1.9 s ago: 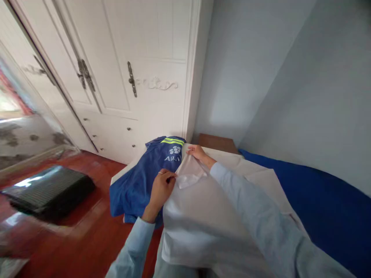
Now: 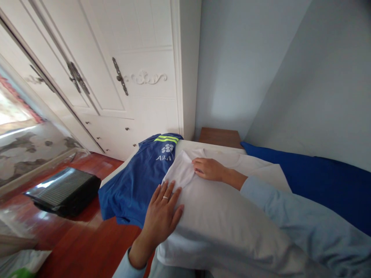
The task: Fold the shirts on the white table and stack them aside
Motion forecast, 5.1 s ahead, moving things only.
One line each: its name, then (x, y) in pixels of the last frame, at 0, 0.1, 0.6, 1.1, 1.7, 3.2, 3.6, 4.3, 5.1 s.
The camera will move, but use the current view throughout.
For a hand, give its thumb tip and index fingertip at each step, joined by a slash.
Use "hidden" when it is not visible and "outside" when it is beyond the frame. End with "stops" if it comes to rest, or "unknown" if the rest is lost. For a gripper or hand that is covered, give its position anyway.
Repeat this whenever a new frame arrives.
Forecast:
white T-shirt: (223, 205) (224, 204) (223, 203) (225, 200) (225, 202) (224, 206) (220, 208) (223, 219) (215, 217)
left hand: (180, 206)/(181, 189) (180, 206)/(181, 189) (180, 206)/(180, 186) (181, 205)/(181, 186) (181, 204)/(180, 185) (146, 244)/(144, 236) (172, 242)/(165, 224) (166, 276)/(167, 263) outside/(164, 252)
right hand: (196, 171)/(195, 173) (196, 170)/(195, 173) (198, 172)/(195, 172) (201, 171)/(197, 171) (200, 172)/(198, 174) (206, 172)/(203, 176) (206, 173)/(200, 176) outside outside

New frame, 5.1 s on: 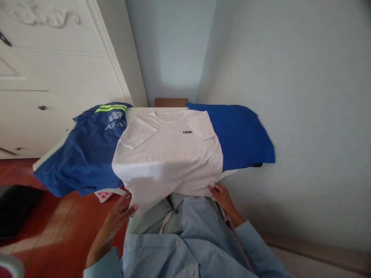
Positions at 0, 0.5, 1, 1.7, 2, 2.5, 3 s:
left hand: (139, 203)/(136, 191) (120, 201)/(120, 196) (138, 206)/(137, 210) (139, 205)/(138, 203) (137, 203)/(136, 204) (132, 200)/(130, 203) (131, 199)/(128, 202)
right hand: (208, 186)/(209, 190) (229, 185)/(228, 179) (223, 186)/(223, 192) (221, 189)/(216, 192) (219, 190)/(215, 192) (219, 191)/(215, 192) (219, 192)/(219, 198)

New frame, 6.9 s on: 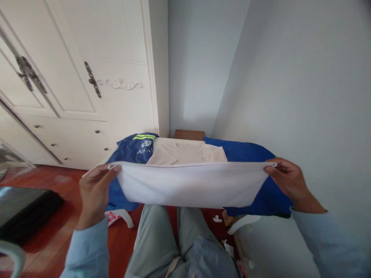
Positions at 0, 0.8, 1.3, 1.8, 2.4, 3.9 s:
white T-shirt: (188, 176) (190, 162) stops
left hand: (120, 167)/(115, 165) (160, 136)/(159, 137) (172, 146)/(171, 140) (172, 156)/(170, 150) (174, 155)/(175, 149) (160, 172)/(160, 165)
right hand: (262, 167)/(263, 165) (219, 140)/(223, 142) (214, 141)/(213, 139) (209, 161)/(207, 155) (213, 161)/(210, 154) (188, 185)/(185, 172)

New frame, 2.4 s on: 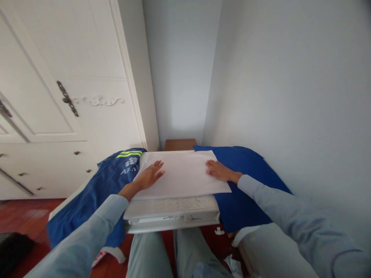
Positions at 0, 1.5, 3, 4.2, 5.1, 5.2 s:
left hand: (162, 171)/(164, 163) (148, 194)/(147, 184) (124, 197)/(130, 185) (136, 191)/(136, 187) (226, 195)/(223, 193) (225, 191)/(223, 193)
right hand: (205, 172)/(202, 164) (181, 204)/(176, 188) unknown

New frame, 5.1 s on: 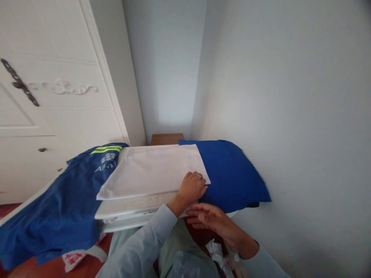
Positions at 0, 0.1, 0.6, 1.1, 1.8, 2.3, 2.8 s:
white T-shirt: (157, 170) (157, 169) (156, 170) (162, 177) (172, 177) (175, 174) (183, 165)
left hand: (206, 187)/(204, 185) (205, 184)/(203, 185) (204, 176)/(206, 179) (205, 192)/(206, 188) (109, 196)/(115, 191) (127, 170)/(122, 171) (136, 157)/(134, 157)
right hand: (199, 215)/(190, 208) (201, 214)/(192, 207) (211, 163)/(201, 171) (191, 146)/(190, 150) (191, 150)/(190, 150) (191, 146)/(189, 146) (198, 135)/(195, 135)

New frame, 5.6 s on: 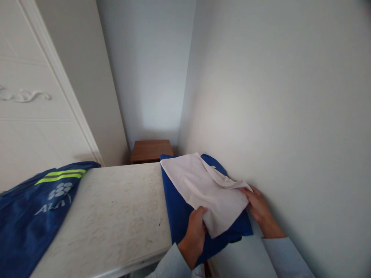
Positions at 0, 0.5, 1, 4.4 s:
white T-shirt: (208, 189) (204, 197) (205, 204) (201, 203)
right hand: (240, 187)/(240, 185) (235, 197)/(232, 198) (237, 211)/(235, 211) (222, 215)/(218, 211)

